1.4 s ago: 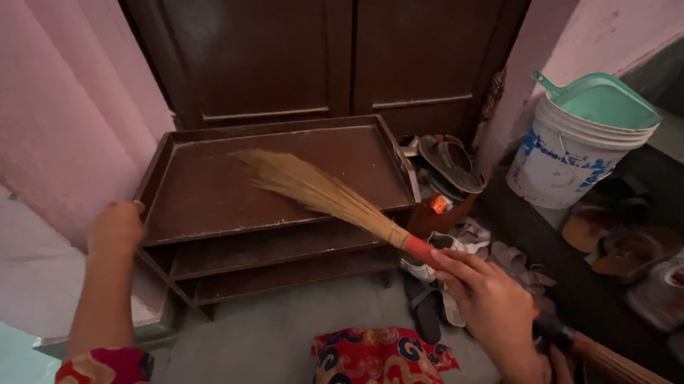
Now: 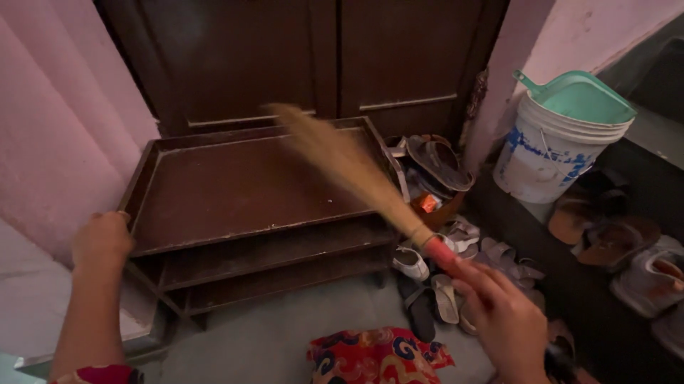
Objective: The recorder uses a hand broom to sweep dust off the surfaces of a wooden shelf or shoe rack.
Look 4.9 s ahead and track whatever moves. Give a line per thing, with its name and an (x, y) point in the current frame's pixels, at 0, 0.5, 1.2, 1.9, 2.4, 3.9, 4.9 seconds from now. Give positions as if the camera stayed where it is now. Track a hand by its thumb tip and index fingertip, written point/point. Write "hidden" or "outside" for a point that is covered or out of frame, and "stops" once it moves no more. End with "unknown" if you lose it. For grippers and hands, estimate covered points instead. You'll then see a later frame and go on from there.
straw hand broom with red handle: (415, 227) (384, 243) (379, 251) (359, 269) (403, 227) (338, 256) (360, 252)
right hand: (455, 286)/(460, 261) (429, 289)/(431, 267) (431, 294)/(428, 270) (415, 304)/(411, 279) (447, 278)/(446, 255) (398, 290)/(387, 272) (416, 296)/(403, 275)

